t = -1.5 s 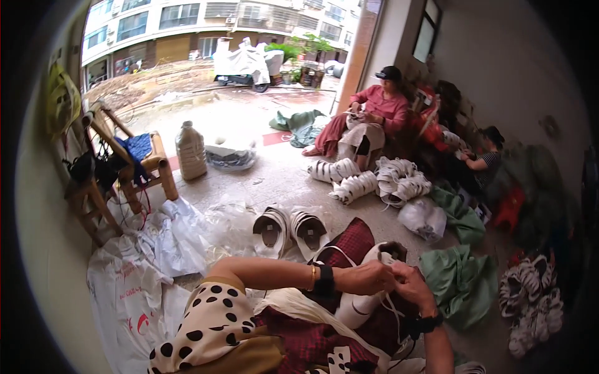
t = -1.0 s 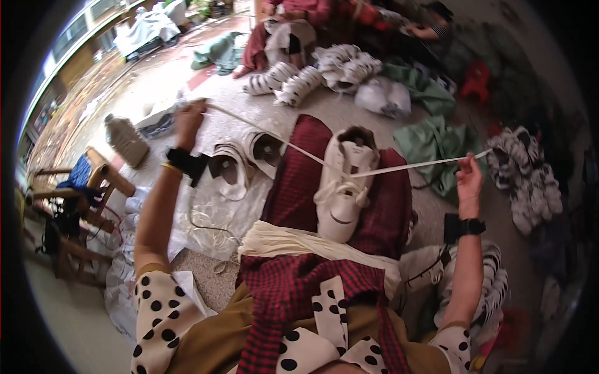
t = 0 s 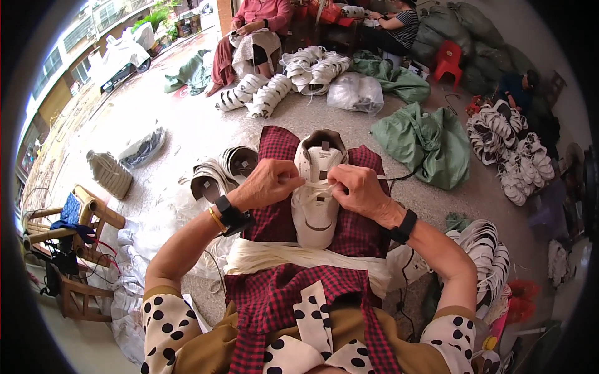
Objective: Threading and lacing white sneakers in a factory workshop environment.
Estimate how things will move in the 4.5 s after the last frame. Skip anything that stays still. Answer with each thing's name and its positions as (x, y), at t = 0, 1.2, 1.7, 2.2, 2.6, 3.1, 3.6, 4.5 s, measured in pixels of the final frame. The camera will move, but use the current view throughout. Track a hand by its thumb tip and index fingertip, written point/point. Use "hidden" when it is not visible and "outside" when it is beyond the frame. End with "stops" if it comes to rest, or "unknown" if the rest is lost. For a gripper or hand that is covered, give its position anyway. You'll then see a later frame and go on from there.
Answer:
left hand: (298, 178)/(294, 177) (311, 193)/(292, 193) (302, 187)/(297, 170) (301, 181)/(300, 177) (311, 170)/(307, 165) (295, 174)/(291, 170) (268, 175)/(264, 169) (95, 149)/(96, 140)
right hand: (339, 182)/(336, 178) (339, 175)/(354, 183) (378, 171)/(385, 161) (344, 183)/(351, 189) (368, 174)/(375, 190) (353, 191)/(348, 175) (366, 179)/(366, 175) (536, 191)/(538, 182)

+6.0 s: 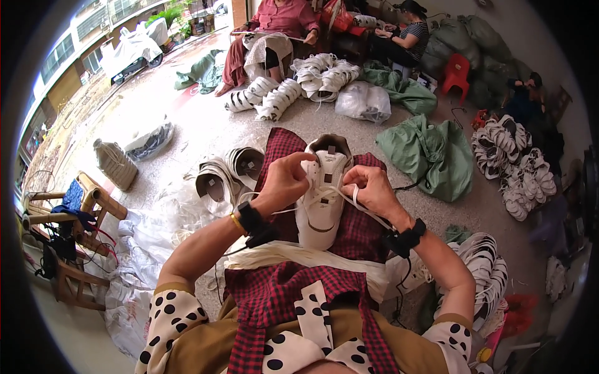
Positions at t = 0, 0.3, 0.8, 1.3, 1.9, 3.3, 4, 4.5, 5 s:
flat white shoelace: (326, 190) (325, 185) (326, 195) (321, 191) (337, 196) (325, 191) (324, 192) (329, 192) (332, 185)
left hand: (305, 179)/(313, 160) (307, 173)/(320, 160) (314, 179)/(323, 168) (314, 182)/(324, 171) (369, 179)/(364, 179) (311, 175)/(309, 174) (316, 179)/(315, 176) (322, 178)/(325, 174) (322, 172)/(323, 154)
right hand: (346, 188)/(347, 183) (342, 186)/(343, 178) (348, 164)/(344, 157) (322, 176)/(330, 165) (378, 176)/(392, 166) (325, 158)/(322, 150) (327, 157)/(324, 154) (330, 158)/(330, 160) (337, 156)/(330, 150)

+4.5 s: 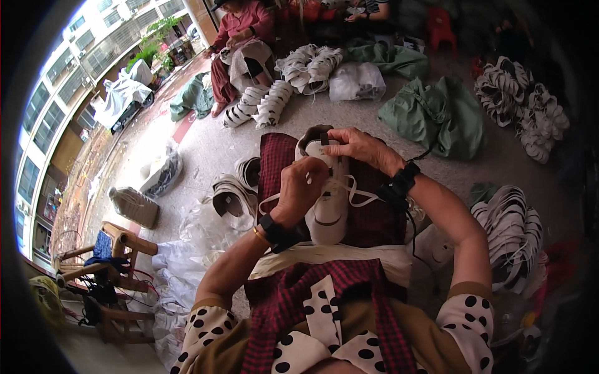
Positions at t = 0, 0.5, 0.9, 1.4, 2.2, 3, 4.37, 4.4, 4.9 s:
left hand: (322, 173)/(323, 168) (320, 167)/(316, 150) (324, 174)/(327, 133) (325, 172)/(333, 137) (333, 174)/(335, 173) (257, 153)/(258, 152) (330, 153)/(323, 150) (330, 153)/(323, 149) (323, 174)/(330, 142)
right hand: (324, 152)/(326, 153) (331, 147)/(325, 143) (336, 179)/(331, 163) (347, 166)/(347, 162) (353, 178)/(357, 175) (337, 143)/(335, 140) (344, 168)/(346, 167) stops

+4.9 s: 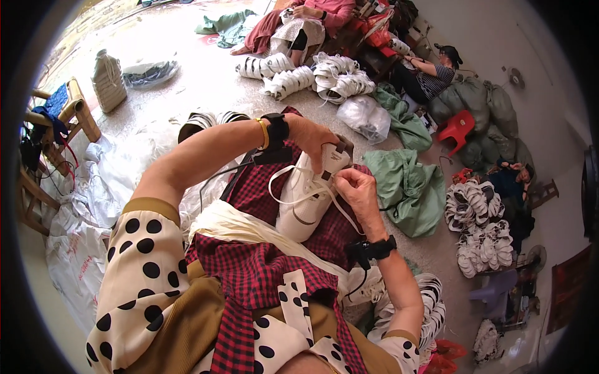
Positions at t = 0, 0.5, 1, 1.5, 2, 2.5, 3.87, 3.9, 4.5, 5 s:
left hand: (317, 174)/(335, 153) (317, 177)/(337, 151) (318, 170)/(325, 159) (314, 169)/(313, 167) (316, 171)/(312, 167) (310, 162)/(311, 159) (203, 81)/(198, 81) (188, 76)/(183, 76) (256, 121)/(261, 110) (284, 174)/(290, 167)
right hand: (337, 179)/(336, 181) (332, 177)/(339, 169) (333, 177)/(339, 173) (331, 175)/(337, 172) (328, 177)/(334, 172) (331, 178)/(336, 170) (346, 175)/(350, 169) (346, 176)/(349, 170) (405, 189)/(408, 182) (329, 187)/(338, 183)

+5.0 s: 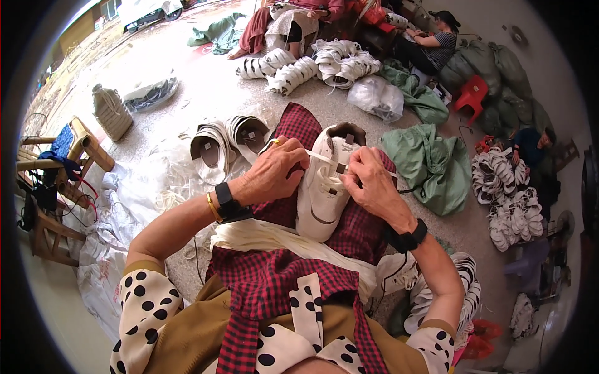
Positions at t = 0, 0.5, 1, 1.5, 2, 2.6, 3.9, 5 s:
left hand: (296, 173)/(301, 166) (313, 159)/(311, 153) (305, 157)/(314, 144) (326, 184)/(315, 175) (325, 171)/(325, 165) (306, 156)/(317, 146) (246, 98)/(256, 87) (310, 156)/(315, 154)
right hand: (345, 179)/(354, 175) (359, 162)/(357, 159) (367, 168)/(361, 157) (352, 164)/(359, 156) (372, 163)/(372, 154) (365, 176)/(366, 162) (424, 194)/(422, 189) (354, 169)/(357, 163)

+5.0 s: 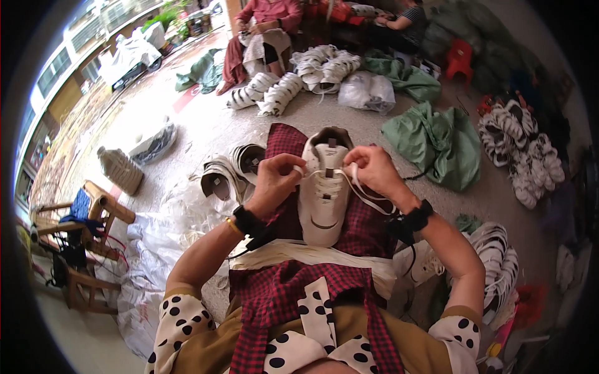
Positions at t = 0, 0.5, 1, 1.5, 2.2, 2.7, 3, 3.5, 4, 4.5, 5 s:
left hand: (299, 170)/(304, 167) (307, 169)/(307, 163) (309, 170)/(314, 159) (308, 166)/(307, 146) (275, 139)/(274, 132) (269, 156)/(274, 142) (314, 162)/(315, 160) (324, 163)/(326, 160) (333, 167)/(333, 165) (314, 155)/(312, 155) (243, 150)/(247, 131)
right hand: (346, 170)/(347, 163) (352, 171)/(342, 161) (351, 173)/(347, 164) (323, 167)/(323, 157) (396, 131)/(397, 131) (366, 159)/(362, 143) (341, 164)/(342, 157) (348, 151)/(344, 151) (347, 176)/(345, 155) (347, 168)/(347, 156) (368, 163)/(367, 158)

